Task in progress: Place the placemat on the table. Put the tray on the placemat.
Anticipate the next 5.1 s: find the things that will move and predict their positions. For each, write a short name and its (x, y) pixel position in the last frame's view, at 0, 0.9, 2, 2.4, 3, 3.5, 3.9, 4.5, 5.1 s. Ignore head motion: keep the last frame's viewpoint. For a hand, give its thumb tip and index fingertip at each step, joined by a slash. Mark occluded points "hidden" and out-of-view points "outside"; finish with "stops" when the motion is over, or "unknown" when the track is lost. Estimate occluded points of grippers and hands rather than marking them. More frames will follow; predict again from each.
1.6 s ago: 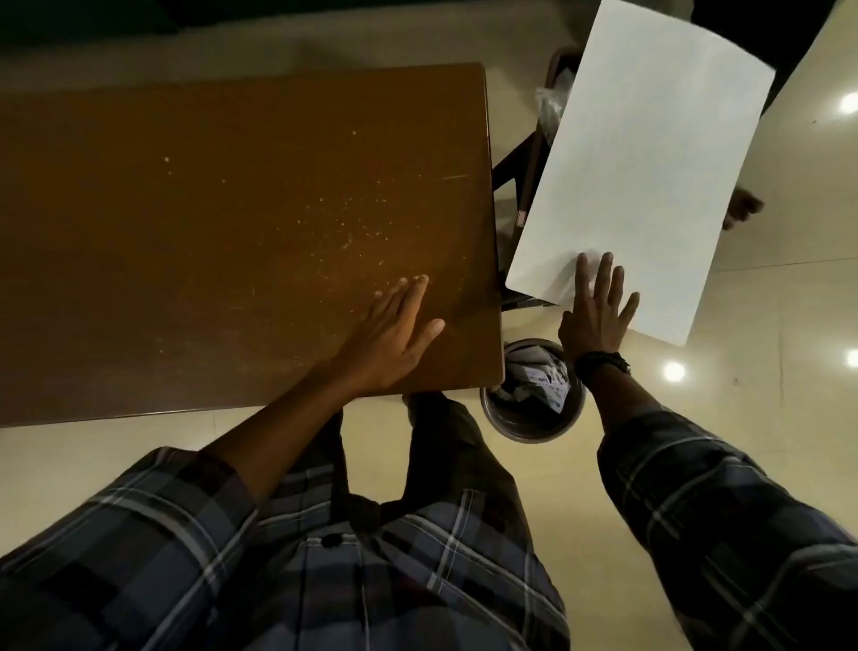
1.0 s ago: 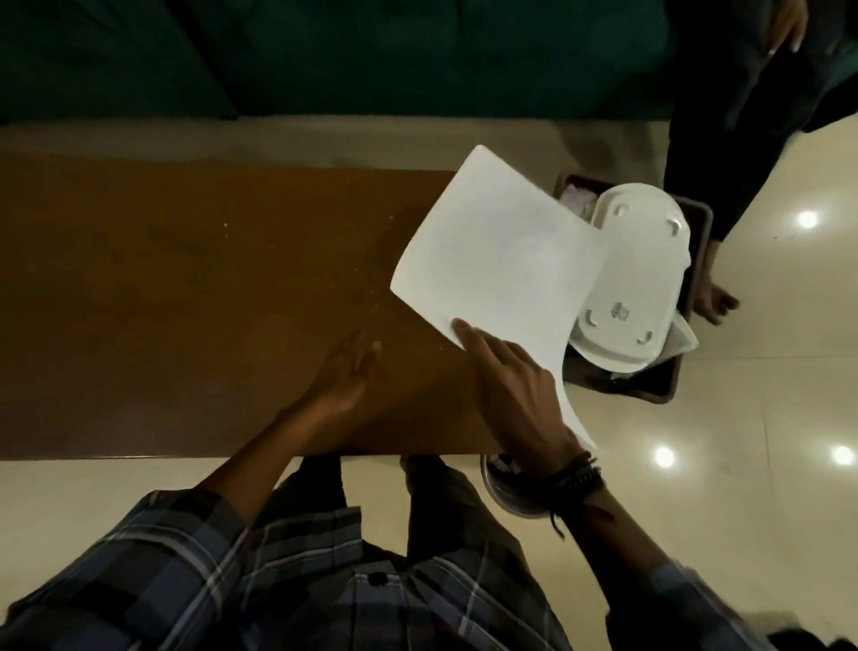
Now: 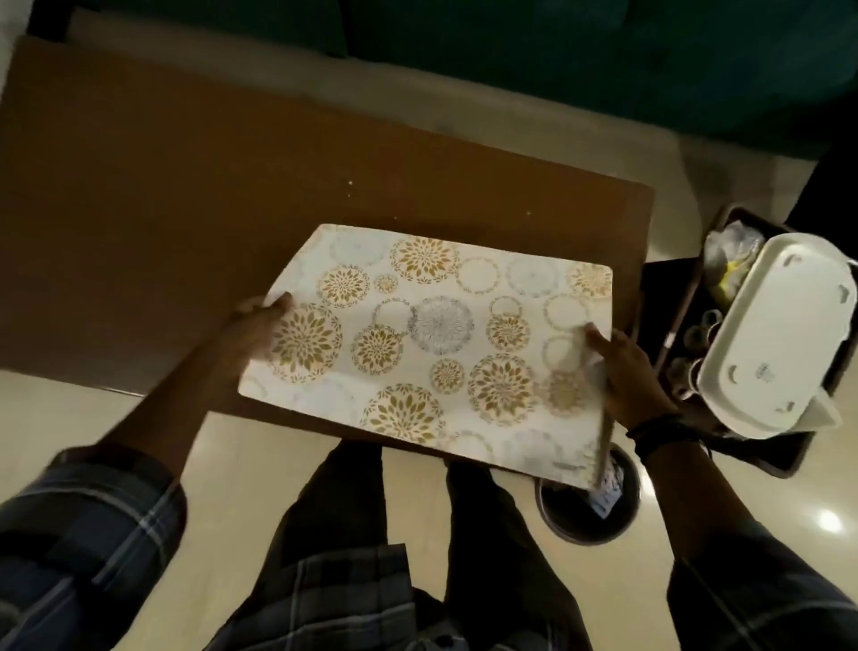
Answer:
white floral placemat: (436, 342) (327, 288) stops
leaf-patterned serving tray: (778, 336) (778, 336) (778, 336) (774, 335) (795, 346) (735, 352) (607, 394) (453, 343) (328, 307)
left hand: (295, 286)/(287, 294) (195, 274)/(185, 269) (654, 382)/(654, 341) (704, 400)/(696, 374) (669, 376)/(660, 360) (643, 298)/(622, 313) (549, 286)/(557, 322) (370, 292)/(370, 290) (229, 285)/(222, 273)
right hand: (587, 316)/(568, 320) (440, 322)/(449, 302) (719, 425)/(742, 445) (781, 422)/(747, 418) (816, 459)/(788, 432) (770, 488)/(773, 485) (743, 454)/(748, 459) (565, 385)/(564, 379) (419, 331)/(417, 318)

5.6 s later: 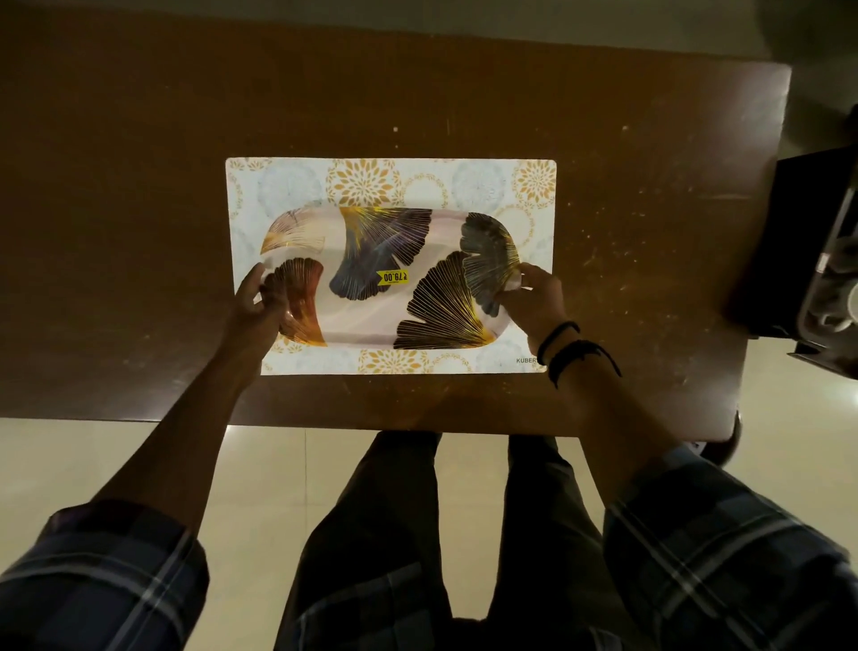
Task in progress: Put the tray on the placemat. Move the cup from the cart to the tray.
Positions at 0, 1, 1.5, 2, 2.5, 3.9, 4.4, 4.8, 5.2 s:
small white cup: (845, 303) (845, 303) (845, 303) outside outside (418, 314) (408, 314) stops
small white cup: outside outside outside outside outside (359, 311) stops
left hand: (283, 289)/(266, 261) (705, 310)/(738, 242) outside outside outside (382, 336)/(355, 300) (365, 348)/(356, 272) (515, 294)/(544, 220) (826, 295)/outside
right hand: (499, 301)/(500, 283) (810, 339)/outside (853, 311)/outside (833, 304)/outside outside (400, 335)/(426, 299) (399, 341)/(441, 287) (608, 301)/(669, 280) (856, 326)/outside

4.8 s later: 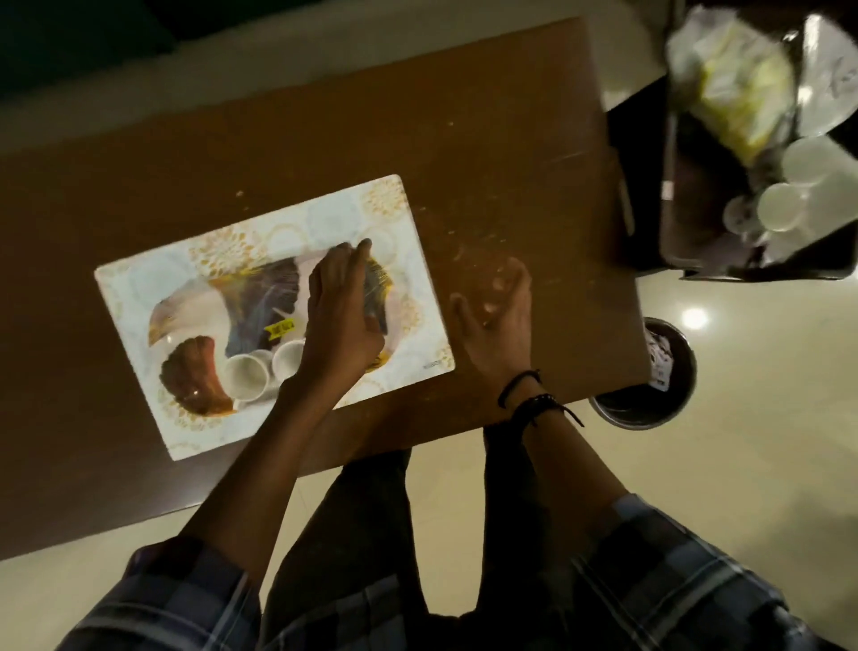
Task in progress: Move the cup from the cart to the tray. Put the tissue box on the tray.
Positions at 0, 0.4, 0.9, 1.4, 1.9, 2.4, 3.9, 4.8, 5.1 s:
small white cup: (779, 208) (779, 208) (779, 208) (780, 209) (762, 244) (476, 261) (288, 317) stops
small white cup: (806, 161) (806, 161) (806, 161) (817, 162) (722, 175) (368, 270) (227, 331) stops
left hand: (364, 316)/(364, 243) (641, 231)/(668, 160) (776, 175)/(849, 126) (804, 166)/(850, 140) (712, 208)/(724, 146) (410, 270)/(345, 250) (254, 346)/(211, 309) (502, 244)/(483, 192) (670, 220)/(647, 170)
right hand: (456, 295)/(511, 257) (692, 247)/(754, 239) (760, 210)/(796, 215) (756, 211)/(788, 214) (721, 250)/(767, 242) (454, 294)/(486, 247) (309, 337)/(282, 280) (541, 241)/(616, 193) (740, 225)/(808, 218)

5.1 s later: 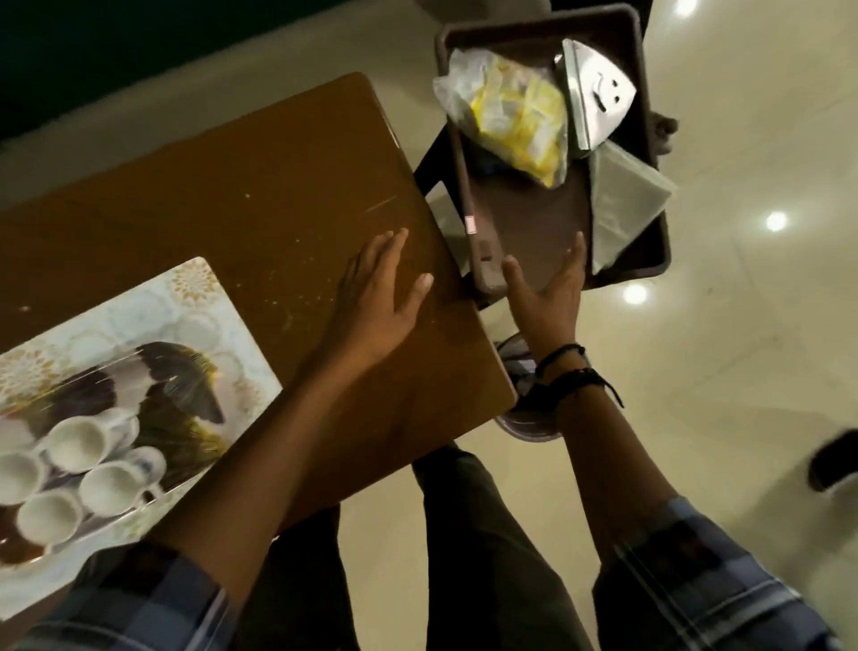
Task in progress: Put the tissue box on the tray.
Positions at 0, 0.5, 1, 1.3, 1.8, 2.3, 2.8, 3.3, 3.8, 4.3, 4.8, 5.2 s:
brown plastic tub: (554, 150) (554, 159) (456, 194) (343, 255) (323, 275) (333, 272) stops
steel smiley napkin holder: (595, 91) (595, 91) (595, 91) (595, 91) (595, 91) (382, 176) (365, 187) (163, 359) (20, 409) (34, 422) (25, 423) (25, 423)
stack of folded white tissues: (623, 199) (623, 199) (623, 199) (623, 199) (623, 199) (623, 199) (623, 199) (623, 199) (623, 199) (623, 199) (623, 199) (471, 267)
left hand: (435, 271)/(410, 222) (483, 241)/(472, 223) (384, 322)/(361, 297) (301, 392)/(279, 376) (285, 410)/(266, 391) (286, 411)/(267, 394) (209, 361)/(200, 361) (79, 417)/(69, 398) outside outside outside (216, 410)/(200, 364)
right hand: (516, 256)/(583, 235) (633, 214)/(650, 218) (554, 244)/(553, 263) (457, 288)/(469, 297) (395, 285)/(439, 262) (349, 231)/(365, 245) (333, 272)/(345, 254) (173, 392)/(196, 369) (55, 408)/(32, 380) (67, 415)/(50, 390) (136, 384)/(169, 341) (394, 335)/(442, 335)

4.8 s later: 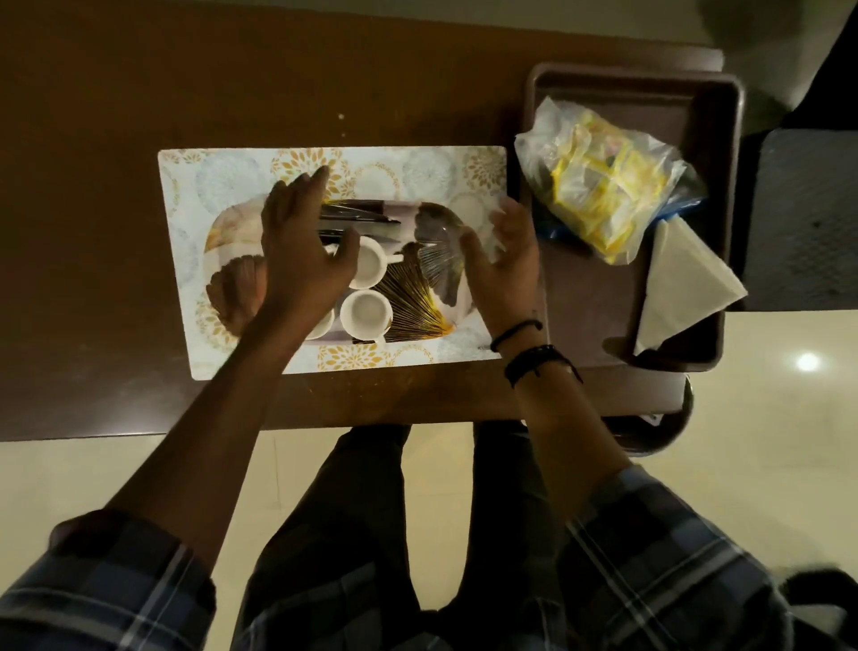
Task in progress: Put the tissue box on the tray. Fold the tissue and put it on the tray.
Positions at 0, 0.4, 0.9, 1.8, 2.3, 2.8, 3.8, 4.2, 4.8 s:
stack of folded white tissues: (684, 282) (695, 281) (688, 278) (579, 399) (619, 418) (645, 436) (643, 392) (667, 482) (730, 504)
left hand: (361, 233)/(334, 176) (557, 295)/(546, 248) (616, 333)/(610, 292) (455, 300)/(460, 258) unknown
right hand: (477, 237)/(510, 213) (661, 304)/(686, 323) (665, 304)/(671, 306) (610, 531)/(551, 352) (641, 559)/(580, 364) (735, 423)/(663, 355) (720, 353)/(649, 281) (674, 414)/(703, 293) (731, 331)/(754, 246)

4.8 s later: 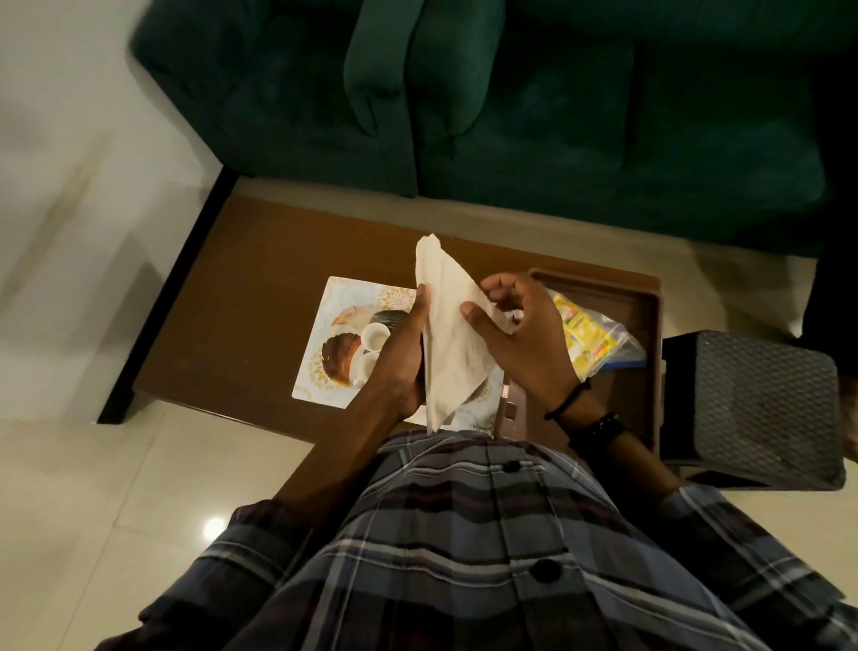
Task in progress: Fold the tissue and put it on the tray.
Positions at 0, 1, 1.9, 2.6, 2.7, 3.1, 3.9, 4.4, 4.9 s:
stack of folded white tissues: (452, 329) (455, 314) (458, 306) (456, 298) (454, 298) (457, 303) (451, 317) (443, 278) (429, 282)
left hand: (438, 289)/(453, 303) (446, 303)/(446, 289) (455, 305)/(438, 283) (458, 298)/(453, 286) (458, 298)/(449, 285) (446, 298)/(426, 276) (426, 279)/(432, 281) (414, 240)/(417, 251) (390, 261)/(382, 255)
right hand: (469, 304)/(483, 291) (466, 312)/(458, 290) (475, 317)/(472, 295) (470, 317)/(467, 296) (469, 317)/(464, 297) (484, 305)/(481, 283) (477, 300)/(505, 272) (438, 298)/(435, 284) (448, 335)/(451, 320)

